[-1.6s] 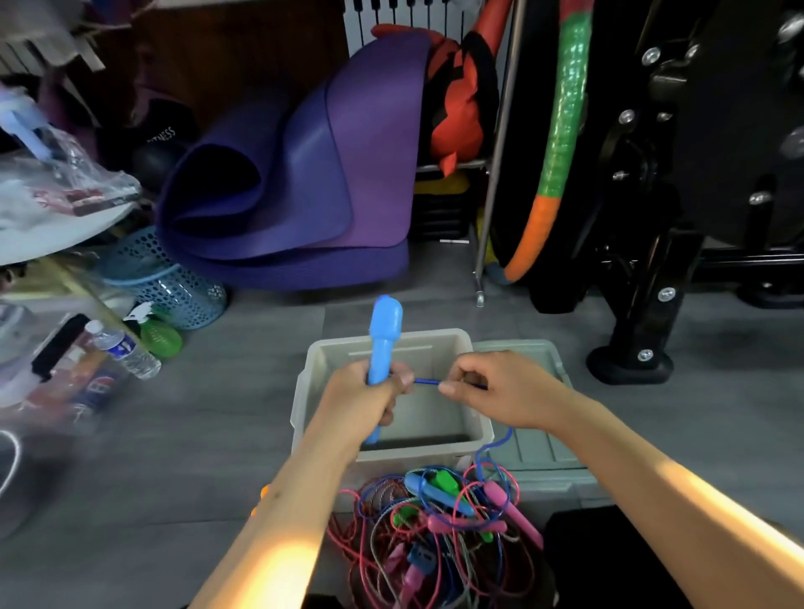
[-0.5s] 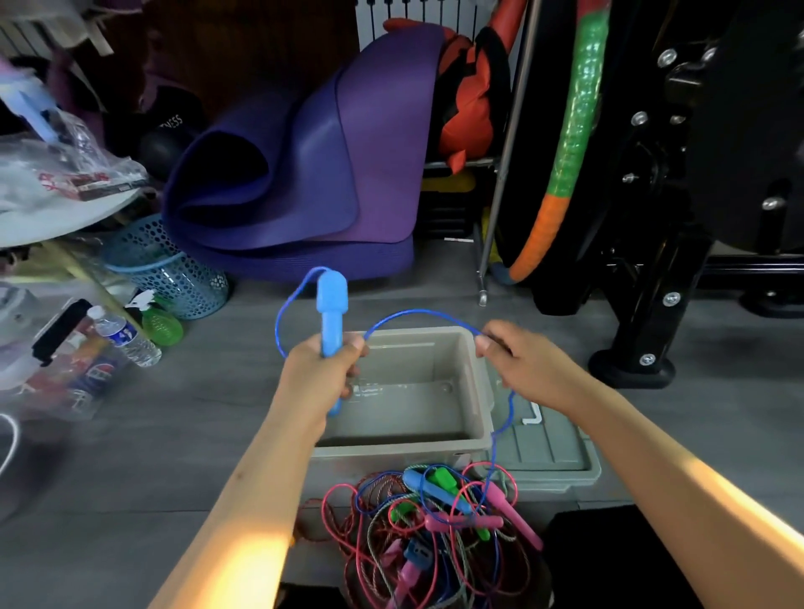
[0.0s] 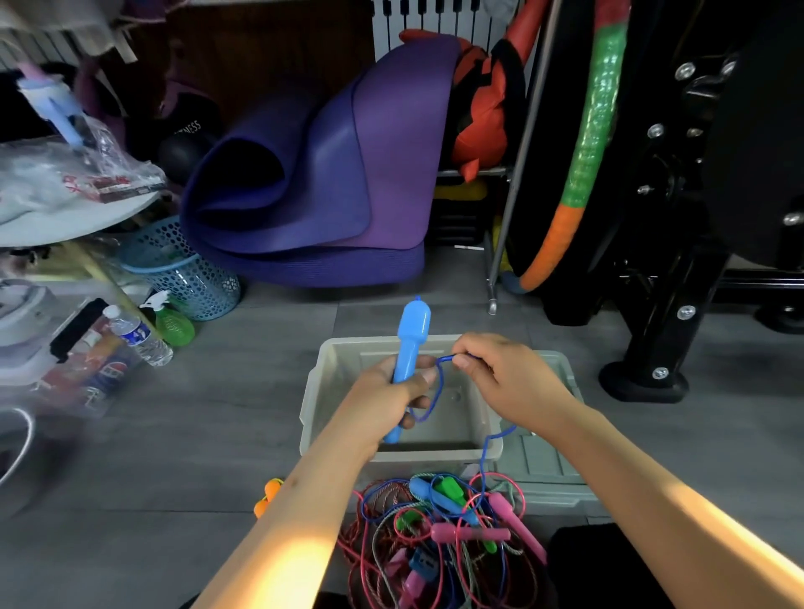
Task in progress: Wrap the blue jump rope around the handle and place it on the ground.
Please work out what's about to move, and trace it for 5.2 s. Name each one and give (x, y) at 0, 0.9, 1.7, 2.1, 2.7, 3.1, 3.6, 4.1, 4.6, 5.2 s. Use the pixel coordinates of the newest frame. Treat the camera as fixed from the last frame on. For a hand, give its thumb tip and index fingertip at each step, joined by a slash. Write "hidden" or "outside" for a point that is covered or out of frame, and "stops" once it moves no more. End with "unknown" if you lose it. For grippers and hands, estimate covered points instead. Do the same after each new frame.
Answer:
blue jump rope: (408, 358) (379, 348) (372, 345) (375, 341) (412, 359) (366, 340) (418, 361) (367, 345) (385, 343) (420, 355)
left hand: (431, 372)/(438, 361) (400, 354)/(403, 342) (393, 351)/(395, 346) (397, 338)/(402, 347) (437, 368)/(445, 364) (389, 336)/(391, 342) (444, 369)/(452, 364) (388, 346)/(393, 340) (412, 340)/(412, 346) (444, 360)/(447, 363)
right hand: (458, 355)/(459, 365) (469, 333)/(479, 345) (492, 322)/(493, 333) (455, 364)/(488, 393) (453, 356)/(453, 361) (481, 393)/(502, 414) (456, 354)/(465, 364) (486, 351)/(486, 373) (457, 399)/(469, 411) (469, 336)/(457, 338)

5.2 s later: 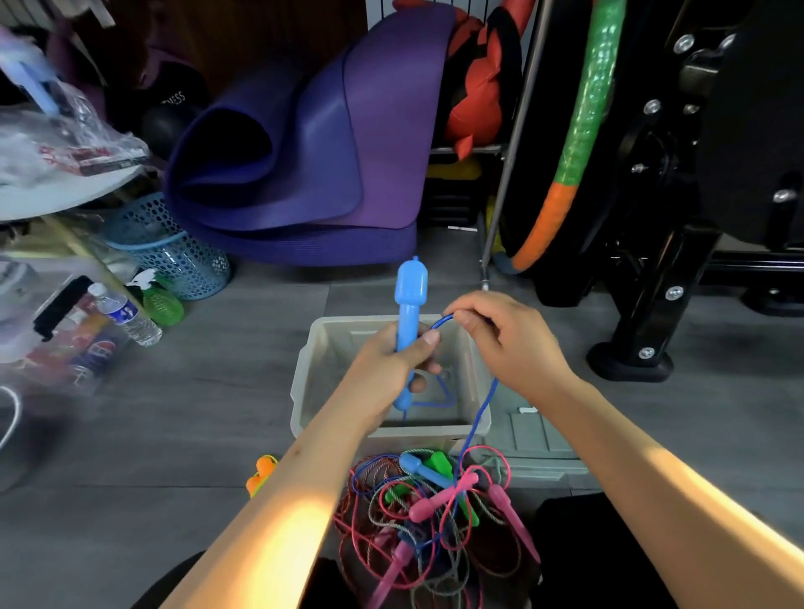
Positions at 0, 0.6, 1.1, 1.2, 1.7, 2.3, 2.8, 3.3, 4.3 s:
blue jump rope: (408, 329) (356, 320) (356, 310) (336, 308) (411, 329) (364, 317) (344, 302) (400, 324) (397, 324)
left hand: (432, 333)/(435, 336) (381, 311)/(382, 301) (382, 299)/(381, 307) (358, 293)/(356, 301) (436, 331)/(443, 329) (389, 310)/(387, 291) (369, 292)/(370, 293) (427, 322)/(431, 302) (424, 321)/(434, 308)
right hand: (458, 310)/(446, 312) (500, 280)/(503, 295) (457, 374)/(475, 390) (465, 357)/(473, 369) (453, 312)/(450, 318) (481, 282)/(467, 282) (457, 360)/(474, 370) (469, 297)/(456, 292) (464, 299)/(461, 311)

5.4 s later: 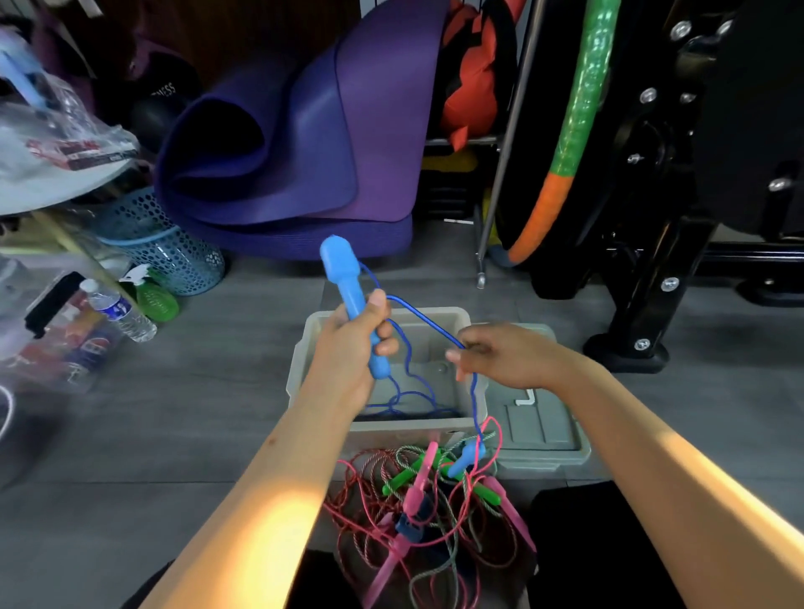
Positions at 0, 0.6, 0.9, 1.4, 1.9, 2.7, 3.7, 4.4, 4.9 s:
blue jump rope: (357, 308) (398, 319) (341, 297) (401, 322) (336, 305) (437, 357) (418, 327) (416, 326) (410, 322)
left hand: (383, 294)/(383, 303) (423, 318)/(435, 309) (368, 285)/(366, 289) (427, 324)/(438, 313) (362, 290)/(364, 299) (453, 370)/(458, 357) (426, 327)/(434, 330) (424, 325)/(435, 325) (418, 321)/(429, 323)
right hand: (444, 350)/(466, 369) (451, 299)/(455, 301) (458, 350)/(476, 370) (446, 306)/(459, 316) (465, 352)/(466, 350) (467, 296)/(452, 289) (464, 308)/(470, 289) (477, 292)/(466, 314) (465, 303)/(451, 282)

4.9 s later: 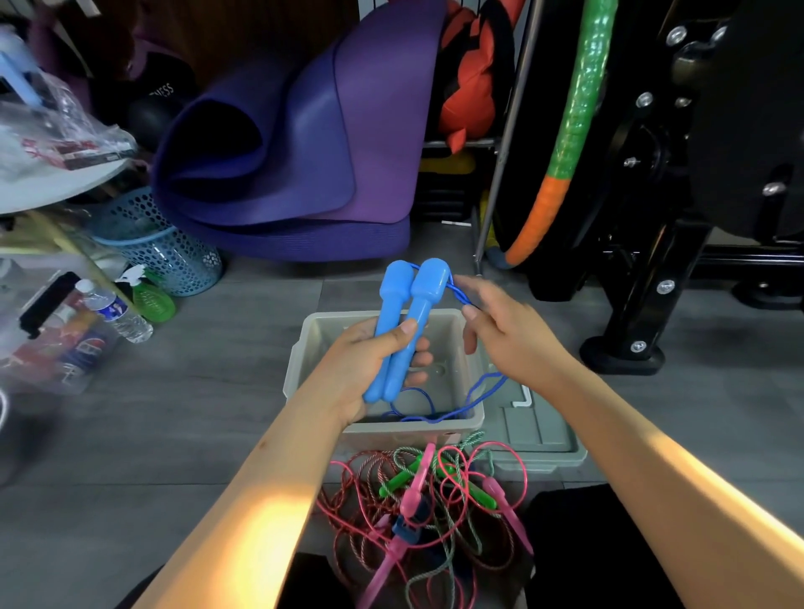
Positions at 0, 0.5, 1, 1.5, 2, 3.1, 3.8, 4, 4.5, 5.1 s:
blue jump rope: (407, 324) (411, 322) (400, 316) (396, 314) (394, 318) (371, 315) (425, 359) (435, 388) (447, 429) (407, 349)
left hand: (415, 323)/(427, 325) (419, 325)/(428, 322) (410, 317)/(419, 319) (406, 312)/(415, 314) (407, 309)/(417, 305) (389, 317)/(393, 305) (454, 391)/(448, 376) (459, 408)/(449, 415) (440, 467)/(428, 466) (418, 376)/(414, 378)
right hand: (462, 305)/(448, 283) (466, 309)/(456, 317) (472, 286)/(440, 307) (468, 304)/(472, 313) (448, 319)/(441, 318) (445, 330)/(451, 324) (428, 334)/(433, 336) (416, 352)/(419, 355) (425, 397)/(440, 377) (449, 305)/(416, 347)

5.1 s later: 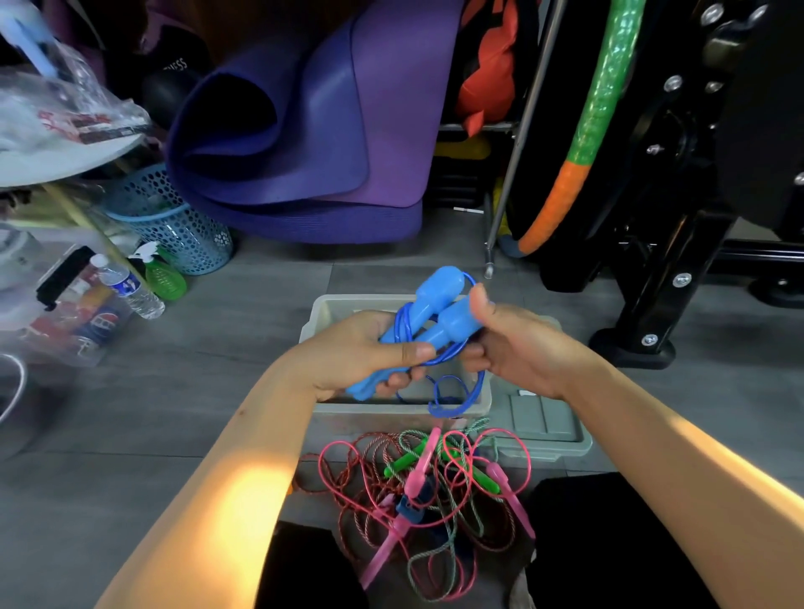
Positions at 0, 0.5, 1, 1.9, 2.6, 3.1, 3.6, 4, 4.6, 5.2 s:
blue jump rope: (422, 329) (432, 324) (437, 313) (408, 293) (447, 377) (471, 395) (447, 330) (441, 312) (422, 322) (462, 403)
left hand: (432, 356)/(427, 358) (439, 325)/(443, 344) (441, 298)/(447, 322) (415, 288)/(412, 317) (461, 384)/(444, 389) (489, 409)/(437, 421) (447, 326)/(445, 313) (438, 294)/(439, 310) (427, 322)/(412, 325) (466, 409)/(454, 413)
right hand: (468, 284)/(431, 327) (445, 317)/(443, 335) (463, 302)/(469, 334) (445, 327)/(453, 339) (441, 348)/(437, 346) (449, 366)/(459, 356) (455, 310)/(440, 331) (443, 326)/(434, 327) (446, 330)/(454, 323) (444, 379)/(459, 351)

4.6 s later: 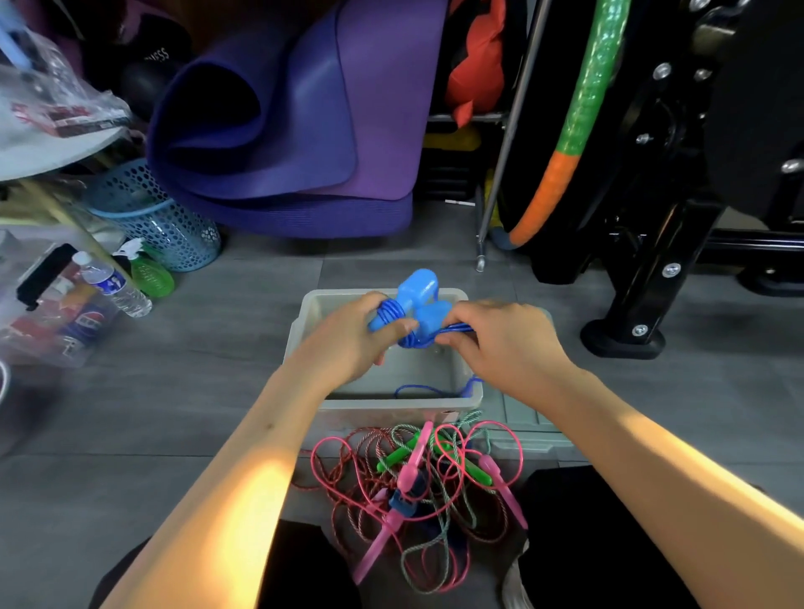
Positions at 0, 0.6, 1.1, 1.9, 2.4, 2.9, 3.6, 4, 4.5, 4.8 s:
blue jump rope: (410, 316) (449, 398) (440, 333) (428, 317) (426, 310) (385, 283) (446, 388) (435, 347) (426, 305) (423, 302)
left hand: (414, 316)/(400, 319) (453, 404)/(441, 408) (433, 327)/(437, 302) (432, 320)/(429, 309) (428, 305)/(429, 303) (391, 290)/(389, 279) (437, 399)/(448, 381) (424, 359)/(441, 333) (419, 311)/(424, 286) (415, 304)/(420, 282)
right hand: (433, 324)/(442, 317) (431, 373)/(446, 345) (466, 276)/(422, 313) (439, 312)/(443, 340) (442, 302)/(451, 332) (442, 330)/(452, 332) (436, 357)/(448, 334) (456, 300)/(433, 326) (427, 318)/(421, 328) (430, 310)/(430, 346)

